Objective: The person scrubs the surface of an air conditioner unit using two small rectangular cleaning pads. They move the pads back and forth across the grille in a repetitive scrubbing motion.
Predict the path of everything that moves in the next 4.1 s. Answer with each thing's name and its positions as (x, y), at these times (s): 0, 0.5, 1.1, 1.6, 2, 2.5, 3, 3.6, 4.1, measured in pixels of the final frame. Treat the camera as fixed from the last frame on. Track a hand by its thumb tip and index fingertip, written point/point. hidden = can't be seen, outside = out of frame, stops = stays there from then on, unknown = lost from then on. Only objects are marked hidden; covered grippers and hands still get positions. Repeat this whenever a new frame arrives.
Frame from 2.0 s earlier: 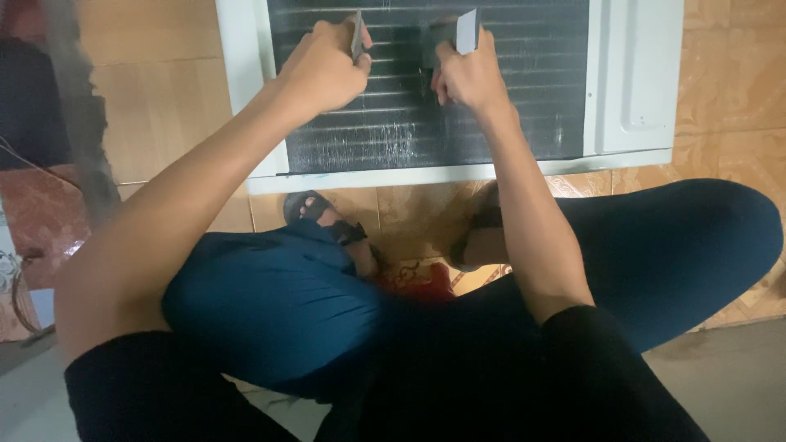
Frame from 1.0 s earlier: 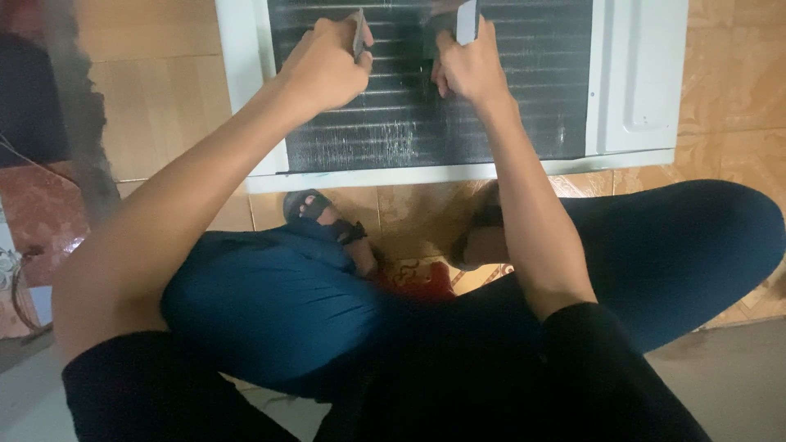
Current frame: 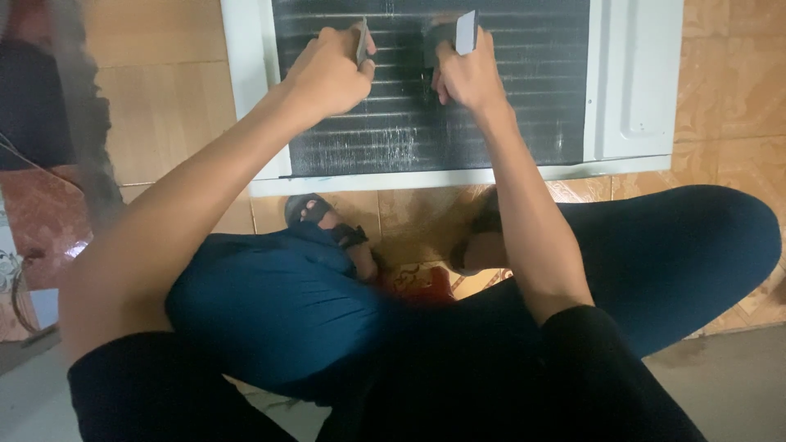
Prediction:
gray and white rectangular pad: (459, 36) (459, 37) (461, 35) (454, 44) (451, 40) (452, 65) (441, 43) (484, 42) (506, 8)
left hand: (364, 62)/(369, 54) (364, 62)/(369, 53) (363, 64)/(369, 53) (364, 60)/(369, 50) (364, 61)/(367, 51) (366, 60)/(370, 55) (366, 60)/(369, 50) (367, 61)/(373, 52) (372, 56)/(383, 40)
right hand: (449, 51)/(432, 54) (447, 52)/(429, 25) (449, 50)/(431, 26) (442, 62)/(439, 85) (443, 59)/(439, 79) (445, 74)/(427, 63) (442, 73)/(433, 96) (464, 59)/(455, 84) (486, 22)/outside

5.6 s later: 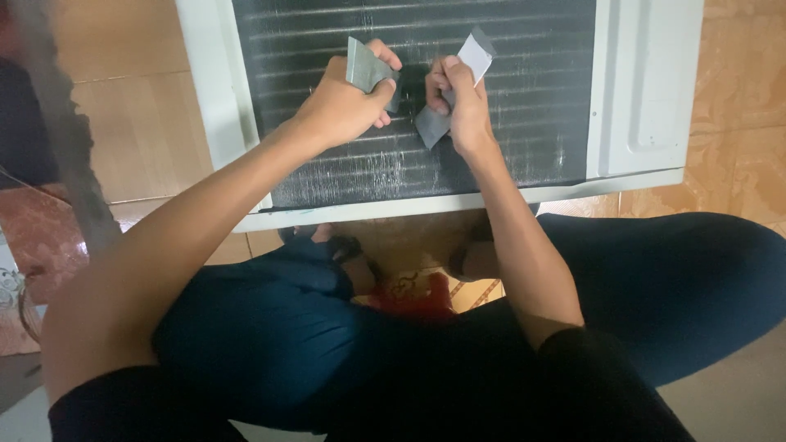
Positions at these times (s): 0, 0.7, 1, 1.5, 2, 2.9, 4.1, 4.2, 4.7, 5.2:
gray and white rectangular pad: (454, 88) (450, 88) (443, 83) (438, 77) (437, 53) (463, 79) (460, 38) (460, 34) (470, 77) (464, 80)
right hand: (454, 63)/(444, 90) (443, 65)/(434, 91) (431, 76)/(416, 88) (426, 81)/(415, 80) (424, 59)/(419, 46) (457, 61)/(450, 54) unknown

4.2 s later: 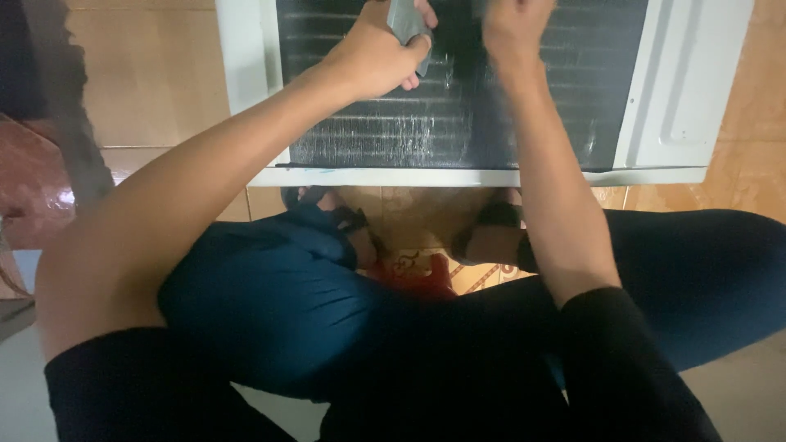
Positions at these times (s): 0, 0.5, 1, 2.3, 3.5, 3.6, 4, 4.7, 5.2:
gray rectangular pad: (409, 26) (411, 26) (411, 26) (416, 19) (418, 22) (419, 22) stops
gray and white rectangular pad: (501, 6) (514, 50) (508, 53) hidden (480, 151) (474, 154) (470, 150) (485, 121) (478, 131)
left hand: (419, 39)/(432, 24) (425, 39)/(434, 23) (425, 40)/(435, 23) (424, 35)/(428, 23) (426, 32)/(438, 21) (427, 31)/(435, 30) (432, 28)/(432, 32) (434, 27)/(422, 61) (434, 27)/(422, 66)
right hand: outside (512, 33)/(495, 32) (500, 39)/(484, 38) unknown

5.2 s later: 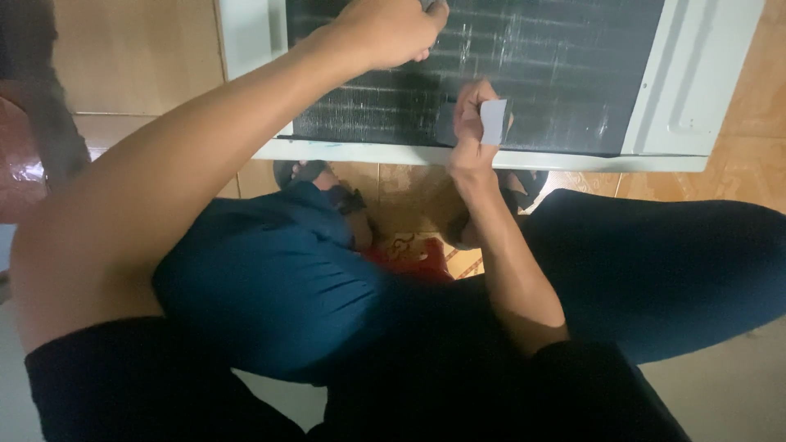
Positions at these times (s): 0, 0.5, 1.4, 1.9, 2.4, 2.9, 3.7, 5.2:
gray and white rectangular pad: (478, 123) (478, 107) (478, 95) (468, 54) (468, 63) (494, 92) (483, 93) (504, 85)
right hand: (464, 116)/(463, 119) (466, 103)/(459, 109) (466, 89)/(455, 82) (465, 52)/(453, 64) (463, 41)/(451, 79) (506, 68)/(477, 71) (482, 72)/(459, 71) (516, 64)/(482, 75)

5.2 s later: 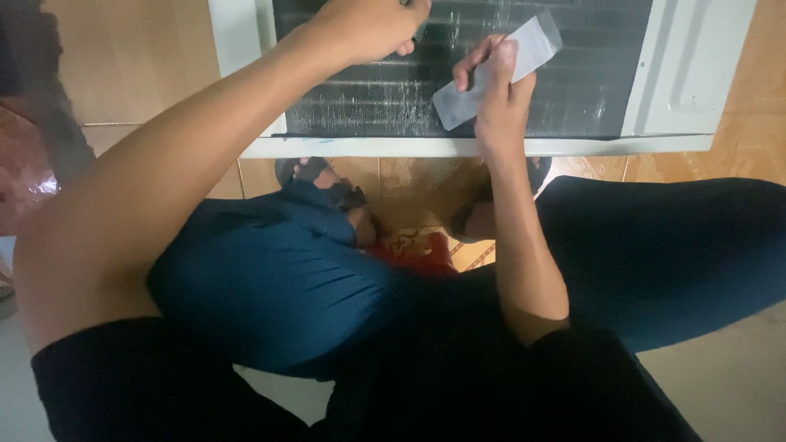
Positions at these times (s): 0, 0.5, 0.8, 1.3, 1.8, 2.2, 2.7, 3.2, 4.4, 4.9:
gray and white rectangular pad: (495, 71) (481, 80) (481, 74) (481, 77) (488, 94) (486, 100) (486, 99) (493, 86) (488, 96) (482, 108)
right hand: (506, 48)/(473, 62) (483, 52)/(458, 70) (480, 47)/(453, 65) (469, 63)/(456, 47) (480, 79)/(478, 88) (482, 84)/(475, 95) (484, 79)/(476, 91) (488, 72)/(480, 79) (482, 77)/(478, 83) (468, 96)/(469, 102)

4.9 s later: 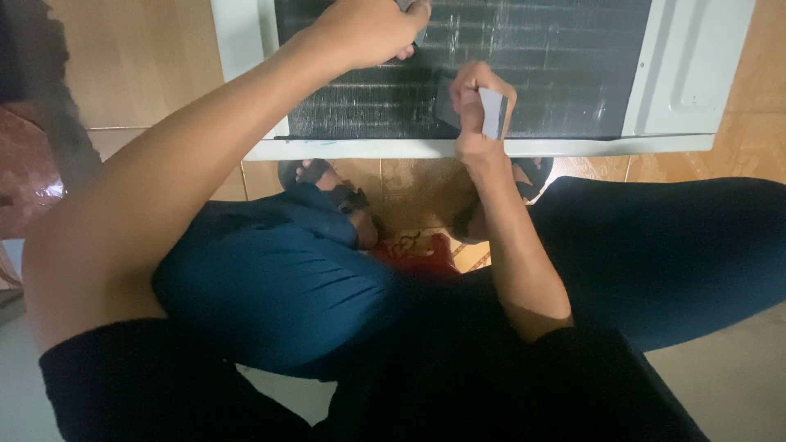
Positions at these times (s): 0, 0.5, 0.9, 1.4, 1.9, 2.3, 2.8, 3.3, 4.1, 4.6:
gray and white rectangular pad: (478, 109) (475, 106) (477, 98) (471, 109) (466, 124) (462, 88) (542, 60) (487, 118) (468, 130) (471, 133)
left hand: (421, 8)/(407, 41) (422, 7)/(406, 42) (422, 6)/(405, 42) (422, 7)/(408, 39) (421, 3)/(411, 39) (422, 8)/(417, 25) (419, 6)/(406, 40) (415, 12)/outside (417, 11)/(417, 17) (421, 9)/(403, 49)
right hand: (464, 98)/(465, 104) (451, 105)/(452, 104) (474, 98)/(455, 103) (479, 74)/(466, 115) (476, 82)/(466, 123) (473, 45)/(463, 92) (567, 19)/(551, 34) (526, 81)/(499, 129) (482, 94)/(463, 136) (486, 95)/(473, 135)

